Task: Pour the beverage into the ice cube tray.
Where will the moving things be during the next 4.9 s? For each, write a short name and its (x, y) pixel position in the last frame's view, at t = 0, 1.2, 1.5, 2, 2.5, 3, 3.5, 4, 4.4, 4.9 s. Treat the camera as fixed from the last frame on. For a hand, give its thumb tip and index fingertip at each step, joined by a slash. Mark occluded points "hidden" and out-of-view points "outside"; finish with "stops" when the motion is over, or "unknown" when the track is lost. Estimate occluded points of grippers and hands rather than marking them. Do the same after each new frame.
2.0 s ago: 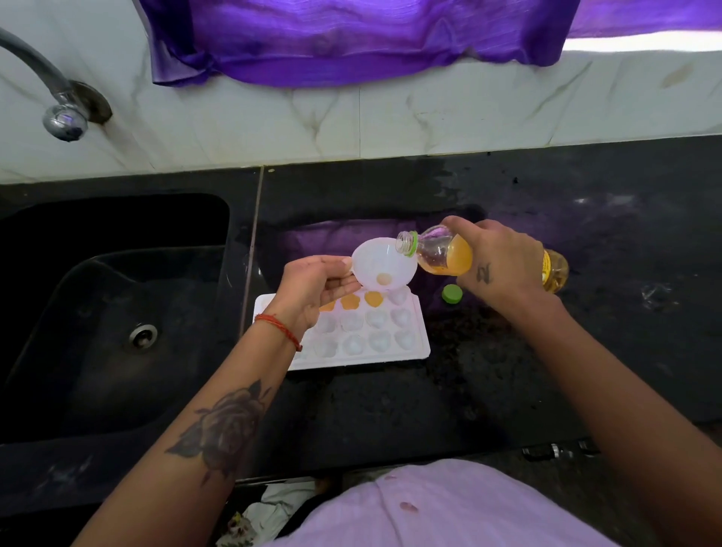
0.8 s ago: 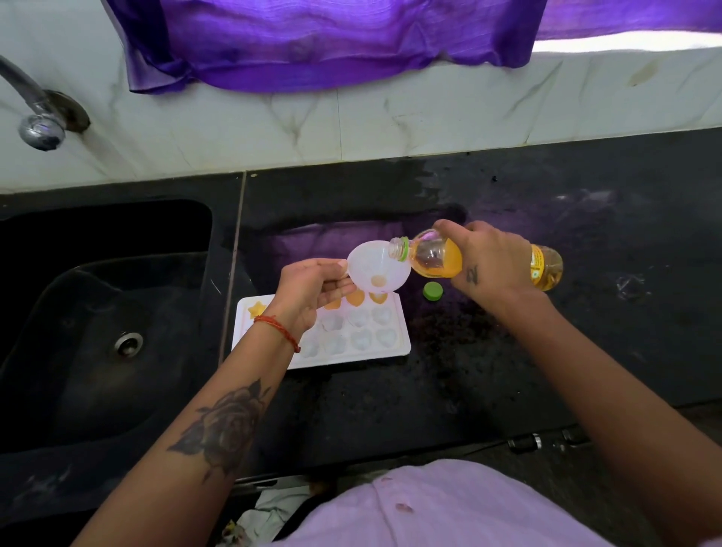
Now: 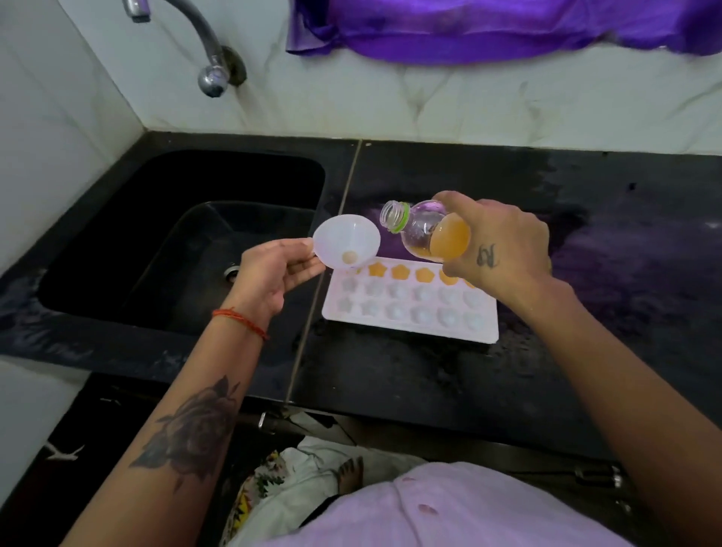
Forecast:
clear plastic beverage bottle with yellow label: (463, 237) (448, 246) (450, 246) (451, 248) (484, 254) (485, 250) (482, 253) (518, 267) stops
small white plastic funnel: (346, 241) (345, 261) (344, 261) (349, 253) (371, 259) (371, 259) (375, 254) (400, 261) stops
left hand: (310, 249)/(312, 246) (313, 264)/(314, 263) (313, 264)/(314, 261) (314, 257)/(316, 254) (338, 261)/(340, 259) (338, 261)/(341, 259) (340, 256)/(343, 253) (367, 260)/(368, 258) stops
right hand: (440, 265)/(438, 202) (423, 250)/(404, 213) (424, 250)/(406, 211) (427, 260)/(414, 214) (455, 253)/(439, 215) (453, 255)/(440, 215) (455, 258)/(441, 215) (487, 268)/(473, 227) stops

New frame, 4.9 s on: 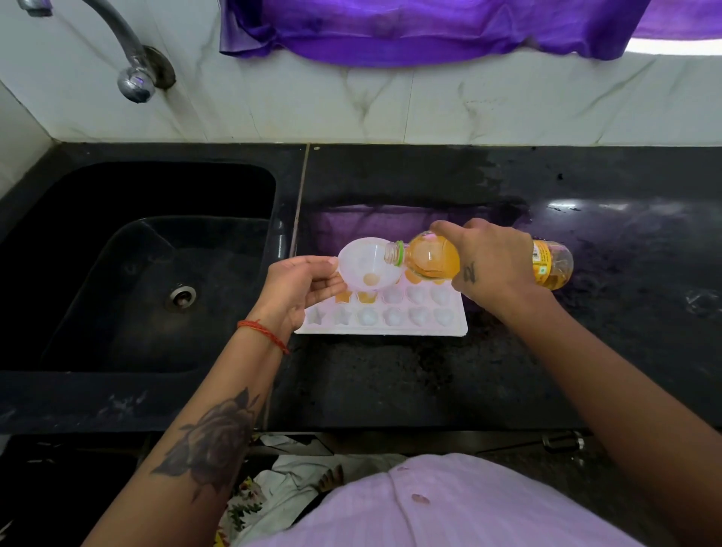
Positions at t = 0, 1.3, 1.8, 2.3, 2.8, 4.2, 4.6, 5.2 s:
clear plastic beverage bottle with yellow label: (483, 258) (510, 266) (533, 270) (537, 269) (542, 270) (578, 283) (569, 280) (462, 264)
small white plastic funnel: (370, 264) (396, 265) (418, 264) (419, 266) (421, 267) (451, 268) (450, 266) (361, 270)
left hand: (335, 267)/(338, 265) (361, 265)/(365, 263) (384, 263)/(386, 263) (385, 264)/(389, 262) (387, 265)/(391, 262) (417, 265)/(419, 265) (416, 264)/(418, 262) (319, 276)/(325, 273)
right hand: (455, 263)/(437, 223) (475, 268)/(464, 226) (497, 270)/(487, 227) (500, 270)/(489, 225) (505, 271)/(492, 228) (538, 275)/(528, 235) (531, 274)/(521, 232) (435, 286)/(425, 224)

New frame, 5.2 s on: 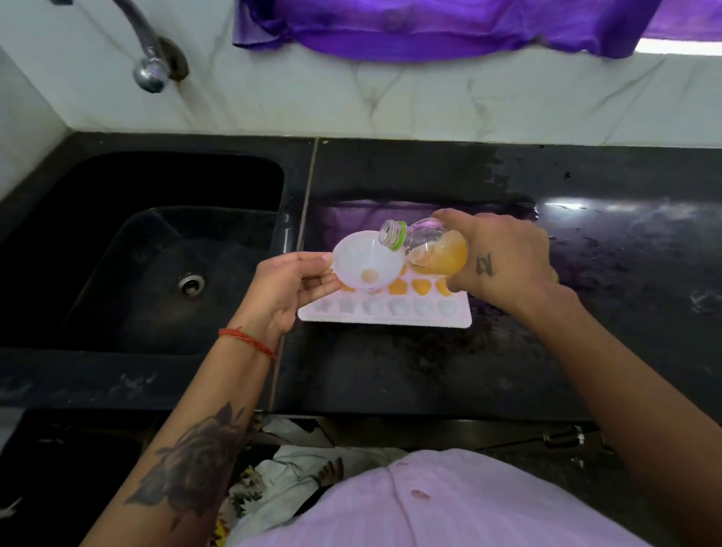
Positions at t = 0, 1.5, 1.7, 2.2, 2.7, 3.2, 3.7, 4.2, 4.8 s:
clear plastic beverage bottle with yellow label: (468, 255) (425, 258) (424, 258) (443, 264) (454, 268) (456, 266) (471, 266) (492, 274) (494, 271)
small white plastic funnel: (368, 259) (315, 279) (316, 278) (334, 273) (344, 280) (344, 278) (361, 273) (374, 278) (376, 276)
left hand: (327, 264)/(332, 261) (281, 285)/(283, 283) (280, 285)/(282, 282) (296, 280)/(299, 277) (309, 284)/(311, 281) (310, 282)/(312, 279) (326, 273)/(327, 273) (341, 279)/(339, 278) (343, 277)/(342, 276)
right hand: (440, 276)/(432, 215) (398, 256)/(373, 224) (400, 259)/(376, 225) (418, 267)/(397, 229) (423, 264)/(402, 230) (425, 262)/(407, 230) (445, 270)/(423, 228) (459, 271)/(439, 231) (467, 267)/(443, 232)

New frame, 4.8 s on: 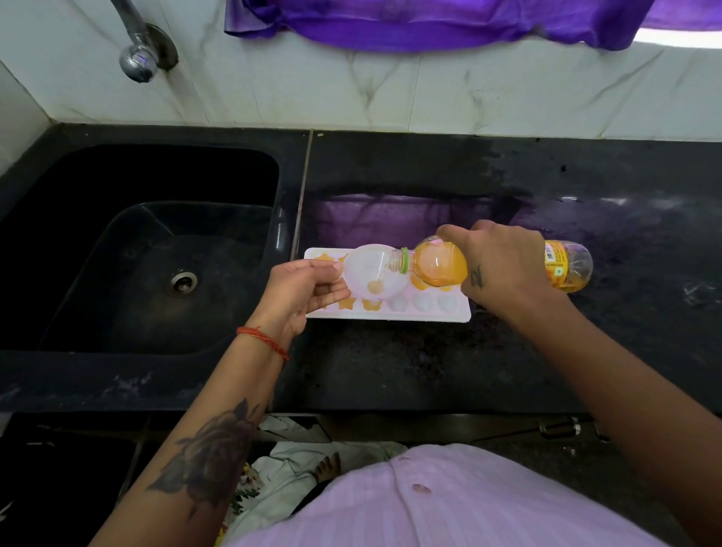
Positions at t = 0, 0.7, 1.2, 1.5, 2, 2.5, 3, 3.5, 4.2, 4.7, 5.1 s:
clear plastic beverage bottle with yellow label: (495, 265) (525, 273) (527, 276) (530, 274) (556, 280) (560, 282) (569, 282) (600, 294) (602, 290) (600, 281) (550, 243)
small white plastic funnel: (376, 271) (402, 272) (403, 275) (405, 271) (429, 268) (430, 274) (442, 267) (465, 275) (466, 276) (468, 274) (453, 241)
left hand: (342, 272)/(341, 272) (368, 270)/(367, 269) (370, 272)/(368, 272) (370, 268)/(369, 268) (392, 267)/(394, 265) (396, 269)/(396, 269) (403, 264)/(405, 262) (428, 266)/(430, 267) (429, 268)/(430, 269) (428, 269)/(430, 270) (409, 242)/(413, 241)
right hand: (467, 261)/(443, 226) (480, 269)/(469, 228) (488, 272)/(472, 231) (483, 270)/(474, 230) (502, 272)/(500, 232) (510, 280)/(502, 237) (517, 276)/(514, 232) (543, 281)/(540, 243) (550, 284)/(543, 240) (544, 277)/(539, 239) (517, 261)/(518, 189)

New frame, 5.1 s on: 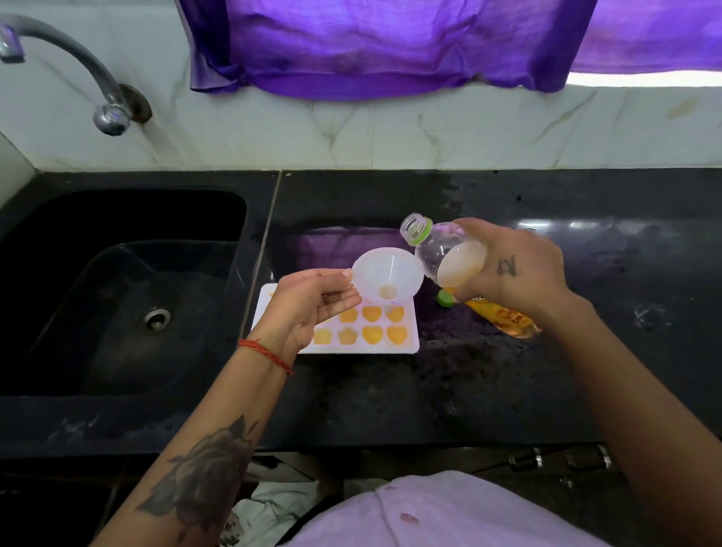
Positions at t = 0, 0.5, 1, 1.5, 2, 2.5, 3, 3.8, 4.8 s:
clear plastic beverage bottle with yellow label: (474, 276) (411, 206) (402, 210) (404, 209) (404, 210) (398, 210) (398, 206) (403, 209) (407, 208)
small white plastic funnel: (387, 276) (331, 219) (324, 237) (311, 240) stops
green bottle cap: (447, 298) (447, 298) (447, 298) (447, 298) (451, 273) (415, 145) (407, 138) hidden hidden
left hand: (348, 278)/(352, 277) (306, 224)/(304, 222) (305, 251)/(303, 249) (395, 225)/(376, 176) (427, 215)/(404, 159) (427, 213)/(401, 152) (424, 210)/(397, 153) (428, 216)/(407, 157) (428, 213)/(409, 164)
right hand: (448, 293)/(445, 226) (387, 219)/(414, 168) (379, 217)/(415, 179) (432, 262)/(455, 220) (446, 276)/(438, 261) (414, 154)/(399, 143) (414, 141)/(393, 146) (389, 144)/(437, 156) (389, 138)/(406, 136)

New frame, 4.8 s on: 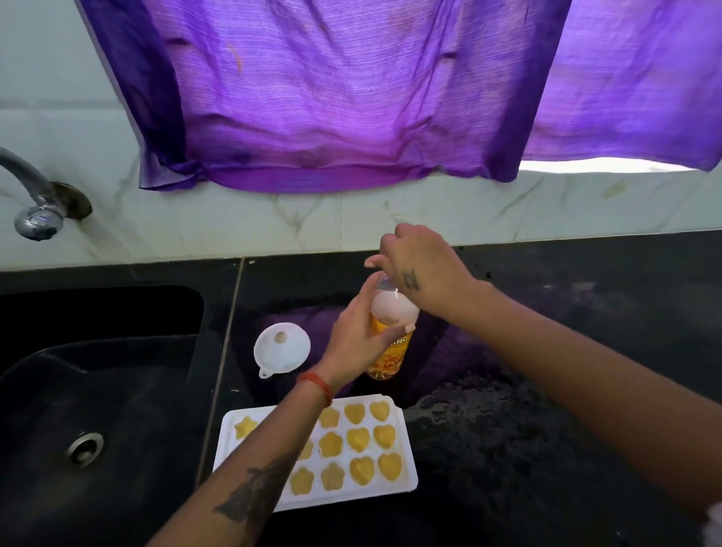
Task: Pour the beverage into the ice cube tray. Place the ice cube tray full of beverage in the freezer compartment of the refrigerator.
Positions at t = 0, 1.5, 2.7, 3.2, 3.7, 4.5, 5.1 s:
clear plastic beverage bottle with yellow label: (391, 324) (393, 319) (357, 230) stops
small white plastic funnel: (282, 347) (282, 347) (282, 347) (279, 334) (288, 283) (292, 272) (292, 272)
green bottle cap: hidden (411, 261) (354, 169) (362, 174) (362, 174) (362, 174) hidden
left hand: (412, 322)/(387, 268) (412, 327)/(385, 268) (293, 316)/(272, 340) (286, 314)/(281, 319) (291, 265)/(283, 260) (290, 305)/(284, 287) outside
right hand: (366, 250)/(382, 243) (395, 257)/(408, 255) (345, 246)/(367, 230) (366, 283)/(374, 273) (386, 394)/(374, 388) (388, 397)/(373, 390) outside/(187, 520)

